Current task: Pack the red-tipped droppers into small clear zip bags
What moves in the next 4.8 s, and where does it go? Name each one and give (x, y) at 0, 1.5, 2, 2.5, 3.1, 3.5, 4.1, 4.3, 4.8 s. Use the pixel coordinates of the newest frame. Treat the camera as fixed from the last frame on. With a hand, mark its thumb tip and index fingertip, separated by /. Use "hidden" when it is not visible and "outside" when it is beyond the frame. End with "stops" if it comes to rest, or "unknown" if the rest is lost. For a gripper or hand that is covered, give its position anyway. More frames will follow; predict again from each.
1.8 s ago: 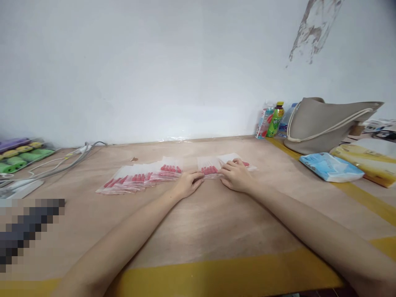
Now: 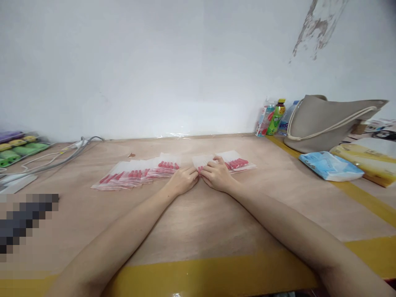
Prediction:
clear zip bag of red droppers: (203, 164) (259, 163) stops
clear zip bag of red droppers: (168, 163) (192, 165) (198, 164) (201, 164) (202, 165) (200, 163) (200, 164) (203, 165) (213, 162)
left hand: (198, 175)/(198, 177) (204, 178)/(199, 162) (200, 178)/(202, 169) (194, 173)/(196, 175) (191, 172)/(193, 175) (205, 173)/(207, 174) (202, 173)/(203, 174) (196, 172)/(196, 173) (184, 174)/(176, 164)
right hand: (203, 173)/(203, 176) (242, 168)/(240, 166) (213, 173)/(211, 173) (216, 171)/(215, 172) (217, 170)/(216, 173) (210, 173)/(209, 174) (214, 172)/(212, 174) (219, 169)/(216, 172) (226, 161)/(227, 164)

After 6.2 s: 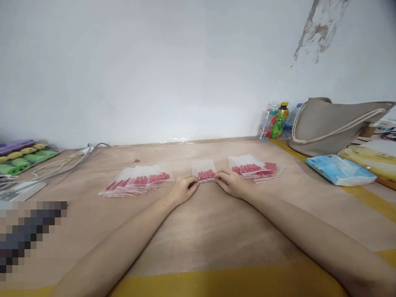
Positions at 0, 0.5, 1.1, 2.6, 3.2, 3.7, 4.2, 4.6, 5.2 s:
clear zip bag of red droppers: (204, 171) (205, 171) (202, 170) (224, 164) (252, 168) (267, 166) stops
clear zip bag of red droppers: (159, 173) (159, 173) (159, 173) (160, 172) (183, 173) (202, 173) (201, 174) (203, 173) (203, 170)
left hand: (199, 183)/(200, 184) (194, 182)/(196, 183) (196, 182)/(195, 184) (185, 176)/(181, 167) (192, 183)/(186, 174) (200, 186)/(203, 183) (198, 183)/(198, 184) (198, 184)/(199, 185) (211, 180)/(212, 182)
right hand: (218, 179)/(214, 180) (219, 178)/(219, 180) (201, 181)/(202, 182) (236, 165)/(231, 164) (259, 167)/(261, 168) (213, 185)/(213, 186) (214, 182)/(214, 184) (215, 180)/(217, 181) (215, 179)/(216, 181)

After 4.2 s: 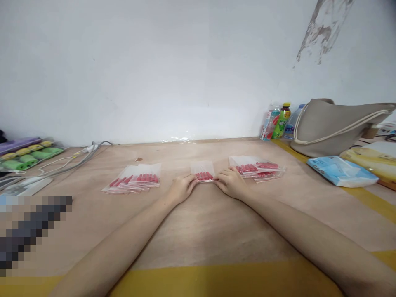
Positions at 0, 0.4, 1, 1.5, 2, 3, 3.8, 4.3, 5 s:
clear zip bag of red droppers: (202, 172) (204, 172) (204, 169) (205, 172) (205, 173) (230, 167) (226, 163) stops
clear zip bag of red droppers: (148, 174) (148, 174) (148, 174) (148, 174) (148, 174) hidden (203, 171) stops
left hand: (199, 181)/(199, 182) (199, 182)/(200, 184) (212, 178)/(213, 181) (201, 180)/(202, 182) (199, 182)/(192, 185) unknown
right hand: (215, 181)/(214, 183) (216, 179)/(217, 180) (215, 178)/(217, 180) (220, 178)/(221, 180) (220, 178)/(221, 180) (238, 169)/(239, 171) (217, 180)/(217, 180) (217, 176)/(217, 179) (217, 176)/(216, 179)

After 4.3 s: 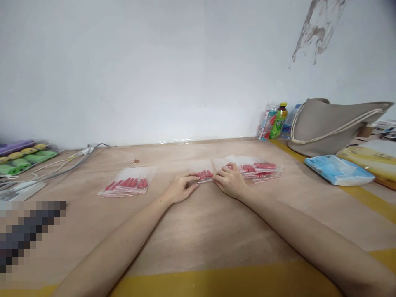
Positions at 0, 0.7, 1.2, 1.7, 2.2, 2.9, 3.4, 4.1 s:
clear zip bag of red droppers: (201, 172) (201, 169) (200, 170) (200, 170) (200, 172) (203, 171) (231, 170) (239, 167)
clear zip bag of red droppers: (139, 179) (139, 179) (139, 179) (139, 179) (139, 179) (139, 179) (148, 177) (196, 175)
left hand: (198, 184)/(203, 179) (208, 180)/(210, 182) (209, 179)/(209, 180) (208, 178)/(209, 181) (196, 181)/(197, 183) (185, 179)/(183, 172) (157, 180)/(152, 181) (195, 188)/(198, 180)
right hand: (216, 177)/(215, 180) (215, 177)/(215, 180) (215, 176)/(214, 179) (213, 178)/(211, 178) (215, 177)/(214, 180) (221, 175)/(213, 175) (243, 167)/(248, 168) (208, 189)/(207, 183)

